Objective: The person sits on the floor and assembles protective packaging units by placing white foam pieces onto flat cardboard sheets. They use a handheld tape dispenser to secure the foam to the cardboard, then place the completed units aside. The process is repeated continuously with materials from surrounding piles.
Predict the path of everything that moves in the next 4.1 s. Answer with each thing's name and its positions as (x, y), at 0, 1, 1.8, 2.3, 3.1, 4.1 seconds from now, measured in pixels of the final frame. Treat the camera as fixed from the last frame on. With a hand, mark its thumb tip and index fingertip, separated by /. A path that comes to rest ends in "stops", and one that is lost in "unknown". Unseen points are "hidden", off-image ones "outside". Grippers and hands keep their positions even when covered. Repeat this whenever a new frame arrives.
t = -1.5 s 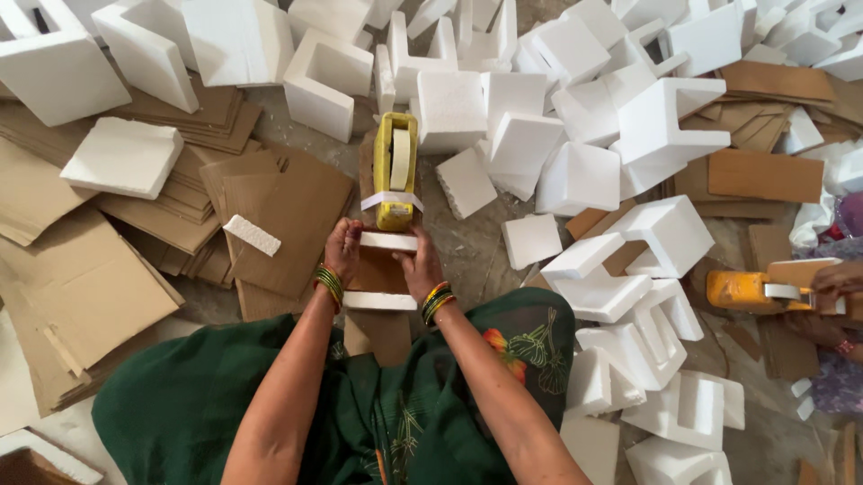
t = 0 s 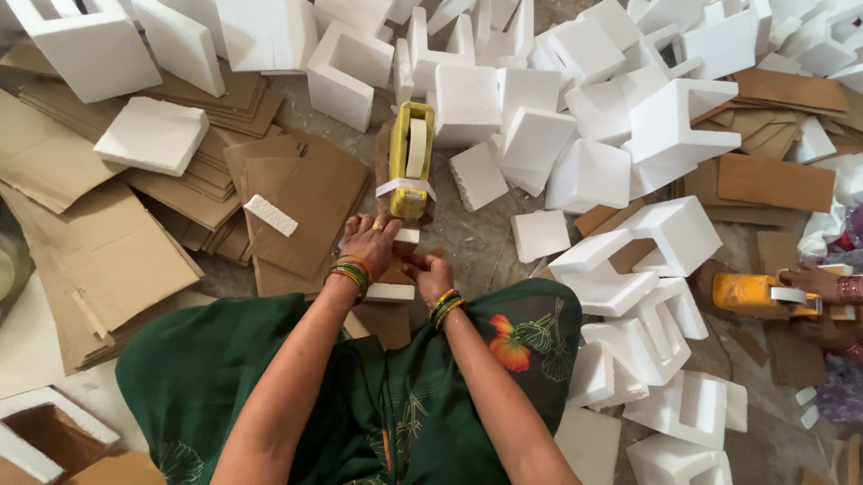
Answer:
U-shaped foam piece wrapped in cardboard: (391, 269) (392, 270) (402, 272) (400, 272) (408, 273) (408, 272)
right hand: (404, 267)/(404, 261) (416, 228)/(408, 235) (445, 238)/(436, 228) (407, 227)/(408, 224) (393, 276)/(391, 269) (404, 220)/(411, 223)

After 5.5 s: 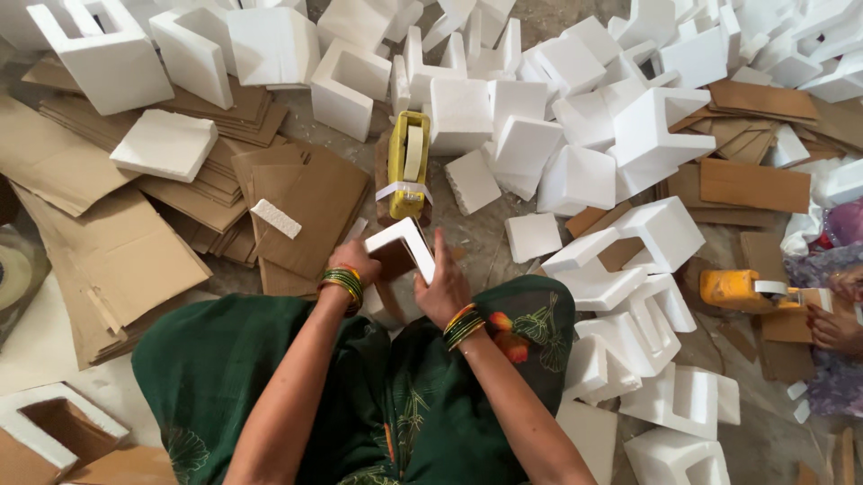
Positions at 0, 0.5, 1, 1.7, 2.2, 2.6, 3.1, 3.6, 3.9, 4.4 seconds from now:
left hand: (373, 263)/(366, 252) (392, 272)/(390, 227) (380, 261)/(353, 189) (392, 265)/(380, 232) (381, 227)/(389, 233) (393, 237)/(394, 226) (394, 247)/(409, 229) (392, 248)/(403, 231) (411, 256)/(399, 234) (409, 256)/(396, 233)
right hand: (415, 275)/(442, 228) (425, 259)/(440, 251) (421, 264)/(429, 249) (406, 254)/(413, 232) (407, 252)/(411, 231) (415, 259)/(412, 233) (422, 197)/(427, 193) (414, 272)/(413, 269) (408, 267)/(408, 263) (404, 228)/(404, 230)

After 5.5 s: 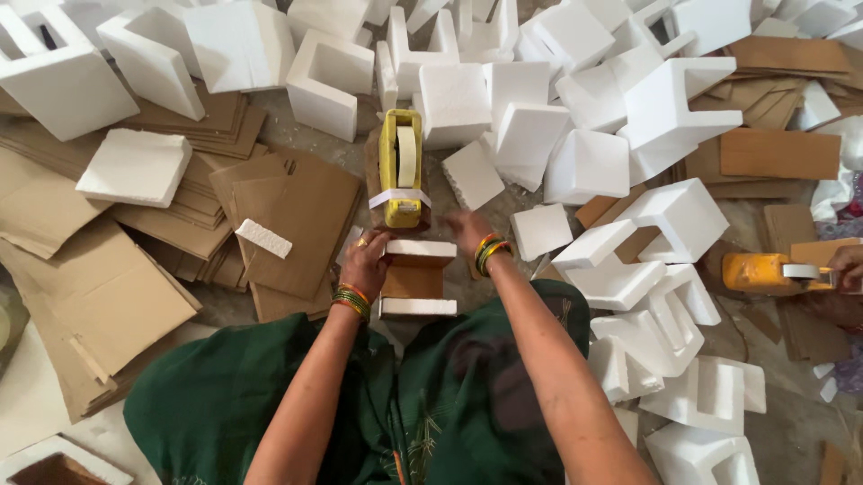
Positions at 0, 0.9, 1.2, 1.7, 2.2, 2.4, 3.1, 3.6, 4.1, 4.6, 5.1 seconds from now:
U-shaped foam piece wrapped in cardboard: (417, 279) (416, 278) (416, 279) (416, 283) (417, 301) (417, 297) (425, 300) (395, 282) (401, 264) (403, 274) (406, 271)
left hand: (389, 259)/(392, 237) (395, 264)/(389, 236) (400, 259)/(393, 236) (403, 261)/(400, 236) (402, 280)/(400, 258) (402, 281)/(396, 260) (407, 288)/(398, 265) (380, 297)/(369, 282) (377, 284)/(356, 255) (379, 287)/(371, 283) (385, 293)/(367, 274)
right hand: (449, 224)/(440, 216) (398, 268)/(399, 266) (404, 268)/(401, 261) (406, 216)/(405, 219) (418, 229)/(417, 237) (402, 248)/(409, 244) (425, 284)/(429, 257) (404, 188)/(413, 187) (387, 344)/(387, 332) (396, 326)/(400, 320) (460, 235)/(454, 224)

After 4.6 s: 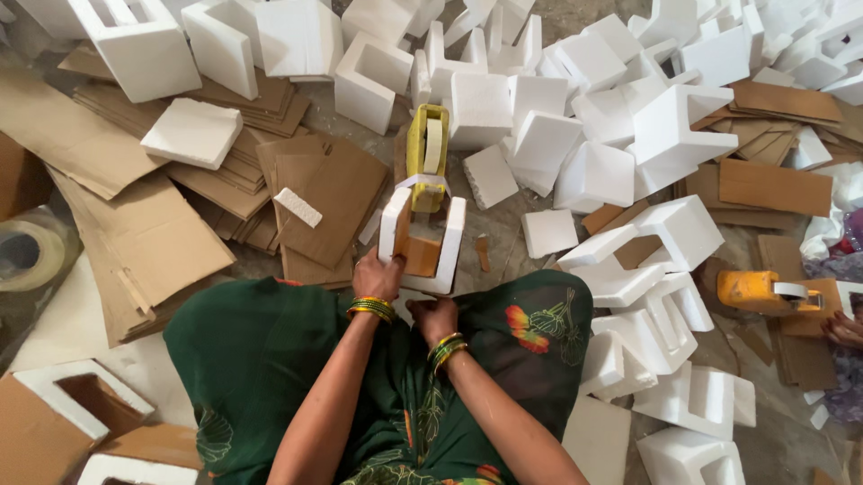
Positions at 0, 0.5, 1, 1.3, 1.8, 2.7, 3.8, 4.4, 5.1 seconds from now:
U-shaped foam piece wrapped in cardboard: (422, 247) (424, 247) (426, 267) (427, 272) (461, 310) (467, 369) hidden hidden hidden
U-shaped white foam piece: (371, 82) (371, 82) (371, 82) (371, 82) (371, 82) (371, 82) (364, 60) (382, 194) (414, 246)
rectangular brown cardboard sheet: (329, 202) (329, 202) (329, 202) (329, 202) (329, 202) (329, 202) (329, 202) (343, 190) (302, 186)
small white foam strip: (298, 207) (298, 207) (298, 207) (298, 207) (298, 207) (298, 207) (298, 207) (305, 210) (345, 252)
left hand: (400, 255)/(393, 254) (405, 262)/(390, 244) (404, 295)/(375, 259) (404, 300)/(377, 265) (422, 318)/(430, 282) (448, 353)/(478, 386) (339, 240)/(287, 198) (340, 226)/(326, 184) (284, 195)/(310, 197)
right hand: (410, 302)/(414, 299) (475, 219)/(470, 212) (440, 208)/(431, 217) (423, 222)/(421, 232) (464, 216)/(450, 228) (491, 323)/(446, 280) (362, 123)/(358, 110) (399, 243)/(396, 230) (384, 272)/(382, 249)

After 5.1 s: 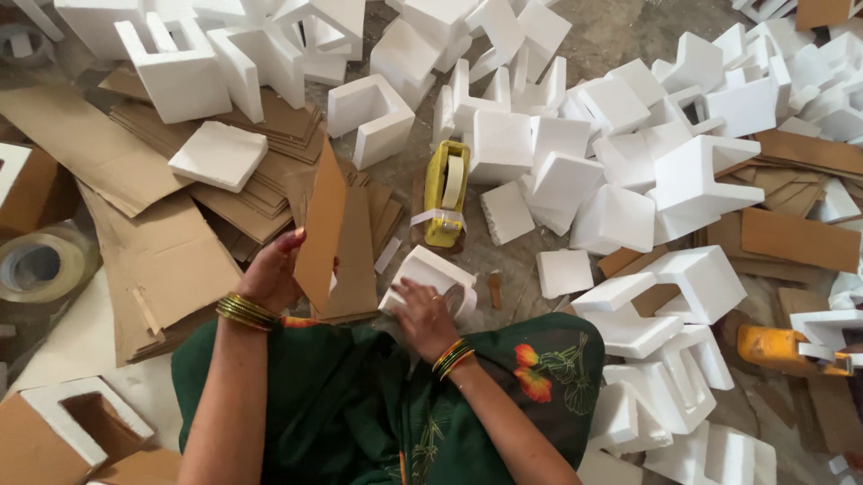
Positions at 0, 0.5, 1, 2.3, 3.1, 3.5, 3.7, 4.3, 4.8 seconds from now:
U-shaped white foam piece: (427, 287) (417, 307) (462, 293) (461, 323) (444, 309) (397, 264) stops
rectangular brown cardboard sheet: (322, 222) (449, 218) (409, 287) (430, 316) (399, 265) (434, 317) (431, 305) (422, 304) (421, 302)
small white foam strip: (354, 285) (386, 329) stops
empty tape roll core: (461, 302) (461, 302) (461, 302) (483, 296) (492, 234) stops
left hand: (304, 231)/(328, 231) (339, 252)/(344, 230) (386, 279)/(391, 283) (407, 290)/(417, 293) (375, 260)/(383, 264) (413, 301)/(407, 311) (411, 295)/(400, 300) (407, 290)/(394, 301) (405, 301)/(394, 297)
right hand: (395, 309)/(394, 286) (474, 239)/(474, 234) (460, 303)/(477, 282) (492, 282)/(493, 278) (440, 312)/(451, 298) (455, 304)/(455, 303) (449, 292)/(451, 295) (441, 293)/(443, 293) (430, 299)/(435, 293)

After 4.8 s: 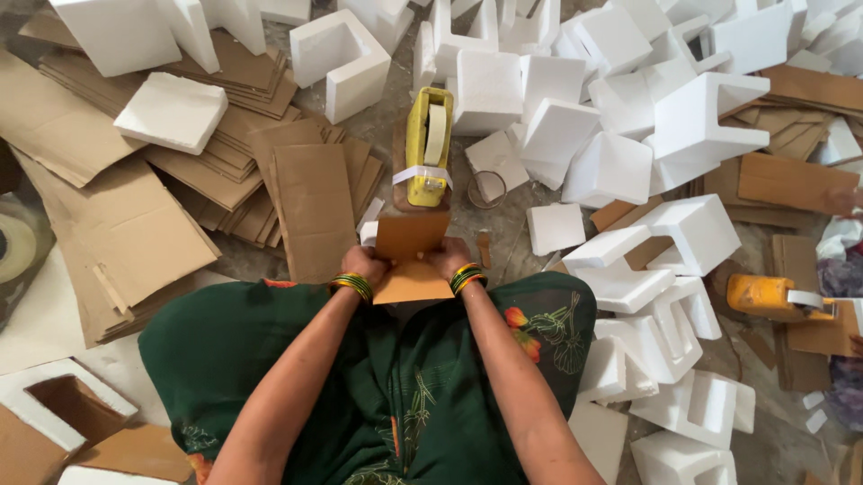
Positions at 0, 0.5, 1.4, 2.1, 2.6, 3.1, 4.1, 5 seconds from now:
U-shaped white foam piece: (371, 236) (397, 253) (400, 238) (375, 269) (390, 256) (393, 248) (391, 252) (396, 239)
rectangular brown cardboard sheet: (411, 257) (400, 258) (397, 253) (361, 252) (395, 256) (395, 258) (394, 254) (398, 244)
left hand: (394, 259)/(382, 255) (369, 253)/(368, 245) (369, 239)/(362, 224) (351, 253)/(334, 222) (377, 245)/(364, 215) (379, 246)/(353, 250) (378, 259)/(347, 223) (370, 252)/(358, 219)
right hand: (420, 255)/(426, 249) (407, 248)/(418, 239) (402, 241)/(411, 223) (410, 298)/(418, 268) (411, 246)/(411, 223) (409, 244)/(412, 225) (404, 237)/(406, 229) (405, 252)/(419, 238)

